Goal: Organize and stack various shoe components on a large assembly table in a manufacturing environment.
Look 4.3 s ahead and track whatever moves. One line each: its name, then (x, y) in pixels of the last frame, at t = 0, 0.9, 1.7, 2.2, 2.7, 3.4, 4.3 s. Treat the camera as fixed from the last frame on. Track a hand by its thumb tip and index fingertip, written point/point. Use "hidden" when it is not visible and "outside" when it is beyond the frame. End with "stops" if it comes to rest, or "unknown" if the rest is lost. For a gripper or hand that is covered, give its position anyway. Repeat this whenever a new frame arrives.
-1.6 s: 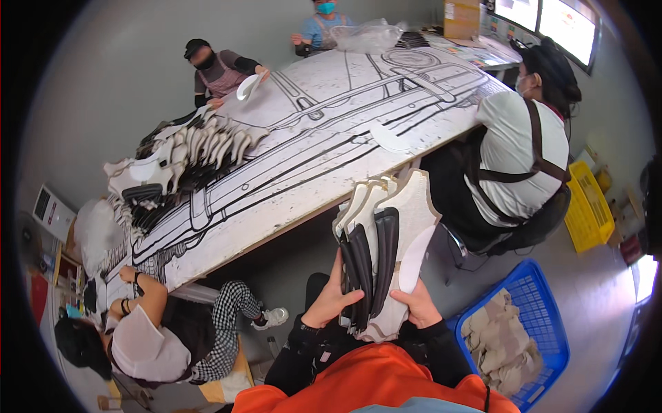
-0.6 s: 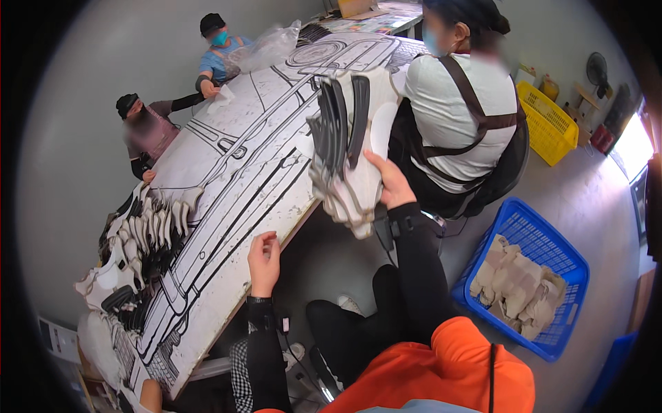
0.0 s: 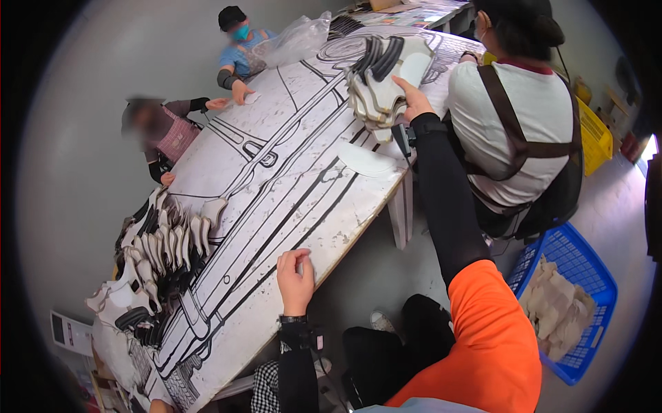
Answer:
stack of beige shoe uppers with black trim: (387, 83) (386, 74) (270, 248) (287, 255) (275, 253) (276, 258) (273, 262)
white crescent-shaped shoe piece: (365, 161) (365, 161) (365, 161) (362, 155) (277, 127) hidden hidden
left hand: (308, 257)/(309, 253) (318, 252)/(319, 248) (245, 261)/(254, 254) (272, 257)/(262, 227) (237, 316)/(231, 309) (236, 284)/(253, 275) (293, 316)/(289, 309)
right hand: (396, 78)/(391, 78) (394, 78)/(389, 79) (280, 263)/(285, 242) (370, 176)/(391, 156) (297, 131)/(301, 134) (301, 224)/(321, 215) (288, 240)/(301, 233)

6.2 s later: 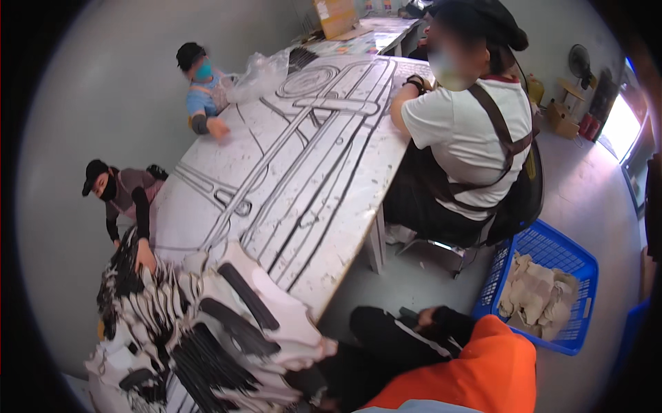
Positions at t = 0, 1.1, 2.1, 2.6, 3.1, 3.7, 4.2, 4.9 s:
stack of beige shoe uppers with black trim: (259, 315) (253, 311) (264, 226) (353, 131) (343, 142) outside hidden hidden
thick stack of beige shoe uppers with black trim: (212, 367) (212, 367) (212, 367) (212, 367) (212, 367) (212, 367) (212, 367) (225, 371)
single beige shoe upper with black trim: hidden hidden (269, 331) (269, 331) (269, 331) (269, 331) (269, 331) (254, 347)
left hand: (318, 351)/(316, 354) (229, 328)/(232, 338) (241, 348)/(227, 342) (259, 359)/(242, 343) (273, 345)/(261, 332) (274, 369)/(267, 360) (204, 412)/(193, 406) (190, 402)/(207, 399)
right hand: (431, 329)/(434, 323) (254, 293)/(276, 289) (275, 228)/(274, 223) (352, 130)/(355, 133) (357, 148)/(353, 144) outside (259, 308)/(267, 286) (242, 334)/(245, 323)

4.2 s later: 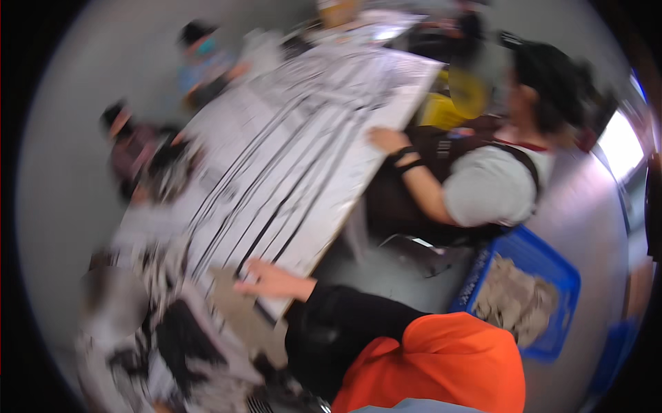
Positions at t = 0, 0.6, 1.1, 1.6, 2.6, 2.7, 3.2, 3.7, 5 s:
thick stack of beige shoe uppers with black trim: (197, 346) (191, 358) (188, 352) (231, 306) (251, 264) (267, 254) (288, 193) (477, 27) hidden
single beige shoe upper with black trim: (246, 315) (230, 326) hidden hidden hidden hidden hidden hidden hidden
small stack of beige shoe uppers with black trim: hidden hidden hidden hidden (225, 360) (225, 360) (231, 319) (234, 271) (231, 316)
left hand: (181, 386)/(171, 379) (168, 375)/(184, 373) (206, 389)/(189, 368) (224, 326)/(214, 314) (257, 321)/(223, 290) (262, 303)/(232, 277) (268, 303)/(259, 292) (247, 327)/(233, 319) (197, 309)/(208, 302)
right hand: (239, 287)/(249, 265) (221, 311)/(225, 300) (200, 336)/(214, 330) (246, 303)/(238, 284) (266, 271)/(259, 250) (280, 257)/(273, 243) (316, 190)/(300, 183) (458, 8)/(466, 12) (238, 291)/(244, 275)

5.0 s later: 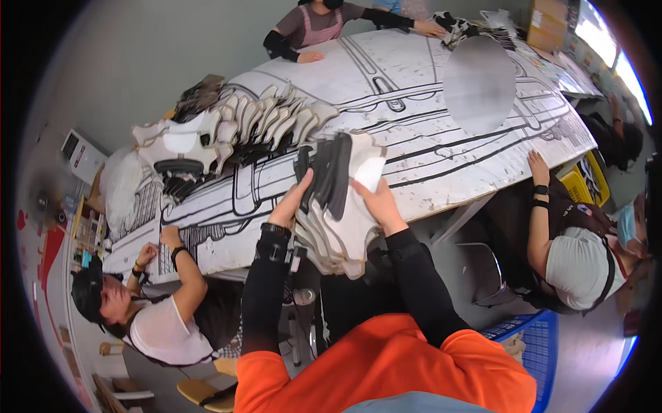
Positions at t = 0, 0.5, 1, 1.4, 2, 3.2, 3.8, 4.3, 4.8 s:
small stack of beige shoe uppers with black trim: (339, 198) (362, 197) (582, 89) (617, 143) hidden hidden hidden hidden hidden
stack of beige shoe uppers with white patch: (179, 150) (179, 150) (179, 150) (179, 150) (179, 150) (182, 144) (179, 126) (320, 152) (405, 181)
left hand: (309, 171)/(315, 175) (312, 184)/(327, 187) (287, 185)/(293, 178) (264, 236)/(272, 231) (245, 208)/(240, 197) (207, 153)/(208, 146) (191, 143)/(197, 137) (288, 166)/(301, 160) (362, 202)/(365, 182)
right hand: (355, 184)/(365, 176) (374, 195)/(368, 176) (596, 104)/(585, 89) (551, 87)/(551, 84) (374, 196)/(374, 193) (382, 207)/(378, 204) (387, 206)/(382, 201) (387, 140)/(355, 147) (409, 193)/(401, 180)

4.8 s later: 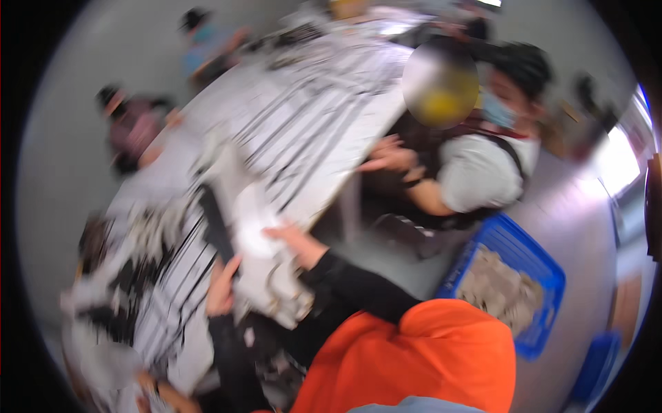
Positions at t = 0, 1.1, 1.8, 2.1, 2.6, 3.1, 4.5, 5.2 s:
stack of beige shoe uppers with white patch: (248, 232) (248, 234) (291, 166) (346, 64) (450, 56) hidden hidden hidden
stack of beige shoe uppers with white patch: hidden hidden hidden hidden hidden hidden (148, 284) (306, 92)
left hand: (239, 267)/(233, 249) (231, 255)/(222, 235) (206, 282)/(205, 274) (211, 295)/(210, 290) (210, 308)/(214, 308) (177, 310)/(170, 307) (150, 290)/(149, 282) (184, 283)/(187, 270)
right hand: (266, 235)/(258, 227) (254, 242)/(258, 223) (299, 166)/(293, 162) (352, 86)/(334, 85) (394, 45)/(388, 44) (266, 239)/(262, 237) (242, 232)/(235, 228) (315, 100)/(314, 93)

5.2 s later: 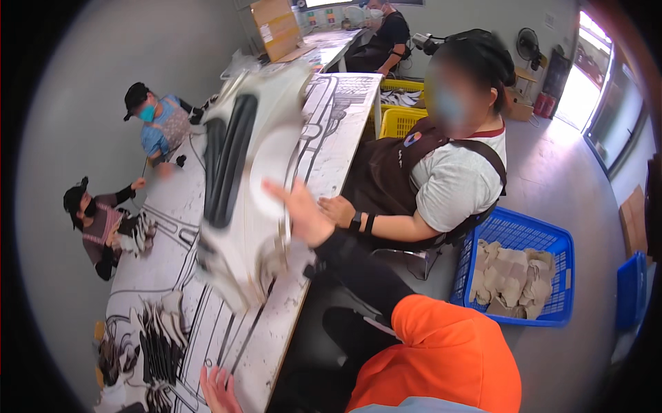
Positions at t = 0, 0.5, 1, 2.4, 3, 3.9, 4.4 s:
stack of beige shoe uppers with white patch: (251, 181) (370, 52) (370, 52) hidden hidden hidden hidden
fanned stack of beige shoe uppers: (163, 336) (163, 336) (163, 336) (164, 295) (224, 346) (236, 364) (238, 377)
left hand: (205, 386)/(203, 371) (204, 404)/(205, 395) (206, 402)/(203, 391) (174, 314)/(150, 305) (249, 385)/(228, 354) (220, 391)/(227, 377) (227, 393)/(228, 385)
right hand: (264, 184)/(262, 174) (345, 72)/(340, 80) (259, 300)/(257, 300) (261, 326)/(259, 329) (241, 266)/(241, 259) (245, 361)/(231, 319) (231, 362)/(231, 325)

